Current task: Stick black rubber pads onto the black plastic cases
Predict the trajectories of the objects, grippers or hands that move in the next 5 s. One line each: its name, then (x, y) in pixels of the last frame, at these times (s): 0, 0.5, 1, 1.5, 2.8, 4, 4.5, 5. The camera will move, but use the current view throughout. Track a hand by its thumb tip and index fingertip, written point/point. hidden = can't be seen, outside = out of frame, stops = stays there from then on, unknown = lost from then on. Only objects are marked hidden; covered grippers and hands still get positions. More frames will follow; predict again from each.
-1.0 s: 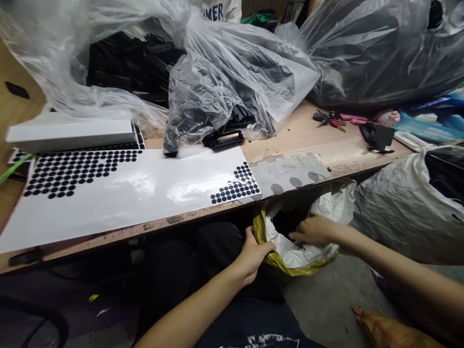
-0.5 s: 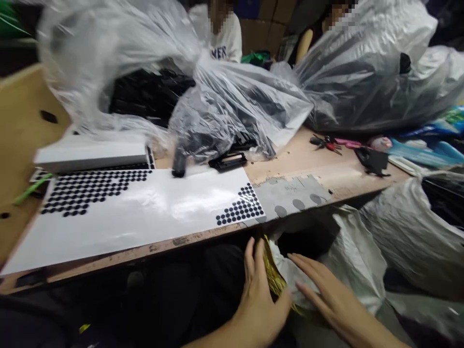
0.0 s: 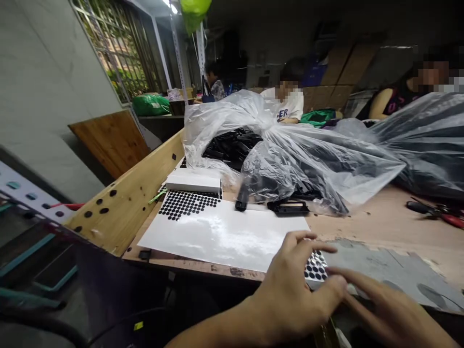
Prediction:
sheet of oblong black pads: (194, 182) (194, 182) (194, 182) (192, 180) (201, 211) (198, 209) (193, 206) (199, 218)
clear plastic bag of black cases: (279, 155) (276, 152) (211, 142) stops
left hand: (342, 283)/(342, 249) (263, 215)/(264, 202) (180, 195)/(173, 188) (163, 196)/(154, 191) (154, 200)/(164, 195) (171, 199)/(167, 191) (180, 197)/(168, 186) (181, 191)/(180, 192)
right hand: (341, 292)/(325, 271) (275, 178)/(271, 171) (273, 171)/(276, 163) (207, 191)/(216, 194) (188, 167)/(189, 164) (190, 141)/(195, 143) (184, 175)/(193, 178) (169, 192)/(180, 197)

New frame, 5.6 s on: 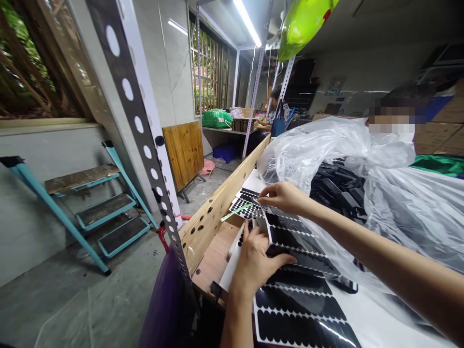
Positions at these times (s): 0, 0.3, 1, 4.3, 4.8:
sheet of oblong black pads: (301, 271) (300, 267) (300, 270) (279, 176) hidden
left hand: (299, 254)/(292, 243) (273, 231)/(268, 217) (277, 245)/(277, 248) (291, 94)/(287, 101) unknown
right hand: (258, 199)/(261, 203) (260, 208)/(262, 213) (260, 205)/(261, 210) unknown

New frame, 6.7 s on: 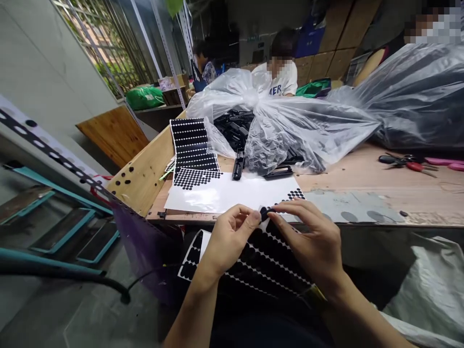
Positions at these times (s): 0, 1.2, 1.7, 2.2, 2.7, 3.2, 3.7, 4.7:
sheet of oblong black pads: (246, 266) (244, 231) (263, 203) (248, 236) (244, 250) (246, 255) (250, 248) (252, 242)
oblong black rubber pad: (265, 212) (289, 184) (330, 137) (293, 121) (259, 183) (280, 179) hidden hidden
left hand: (263, 211)/(261, 222) (220, 203)/(226, 205) (202, 259)/(192, 259) (196, 282)/(202, 294) (202, 248)/(194, 266) (224, 191)/(217, 181) (218, 200)/(214, 194) (269, 194)/(265, 201)
right hand: (273, 214)/(273, 210) (284, 200)/(283, 183) (319, 159)/(335, 135) (292, 143)/(295, 122) (258, 198)/(254, 185) (277, 196)/(276, 183) unknown

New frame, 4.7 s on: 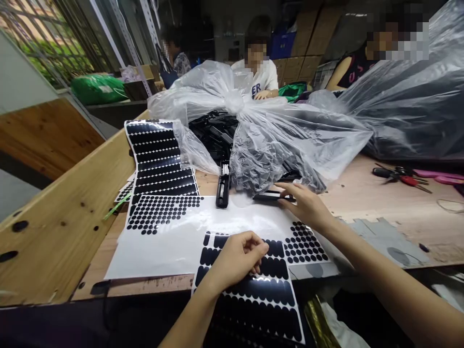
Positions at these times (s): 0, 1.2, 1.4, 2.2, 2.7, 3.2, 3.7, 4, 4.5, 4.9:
black plastic case: (273, 195) (246, 226) (245, 227) (245, 230) (245, 236) stops
oblong black rubber pad: hidden (306, 218) (300, 220) (261, 212) (252, 214) (249, 216) stops
left hand: (274, 247)/(267, 254) (256, 226)/(253, 229) (259, 230)/(252, 231) (242, 224)/(251, 232) (243, 224)/(252, 232) (241, 224)/(251, 234) (242, 224)/(252, 235) (242, 224)/(251, 236) stops
right hand: (281, 198)/(274, 183) (321, 224)/(301, 214) (314, 225)/(297, 217) (268, 215)/(262, 219) (252, 211)/(252, 214) (248, 211)/(251, 216) (250, 210)/(252, 216) (247, 211)/(252, 216) (248, 213)/(250, 213) (253, 215)/(251, 212)

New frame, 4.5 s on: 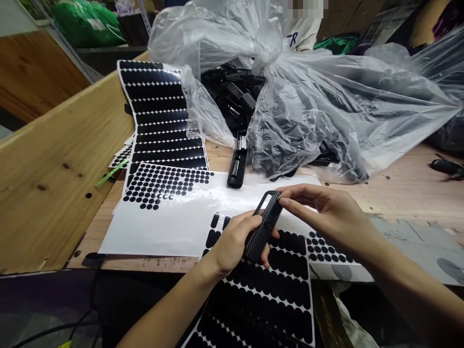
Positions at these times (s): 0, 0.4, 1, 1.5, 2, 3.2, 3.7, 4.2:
oblong black rubber pad: (275, 204) (274, 204) (274, 205) (273, 205) (273, 206) (273, 210) (265, 200) (266, 200)
left hand: (264, 213)/(273, 229) (264, 214)/(275, 232) (263, 214)/(273, 233) (262, 213)/(274, 233) (260, 214)/(274, 234) (259, 217)/(271, 236) (253, 209)/(269, 228) (253, 208)/(270, 229)
right hand: (279, 201)/(276, 200) (281, 204)/(277, 199) (282, 203)/(279, 200) (285, 205)/(278, 198) (281, 207)/(274, 191) (203, 317)/(179, 286) (311, 227)/(303, 224) (332, 208)/(335, 214)

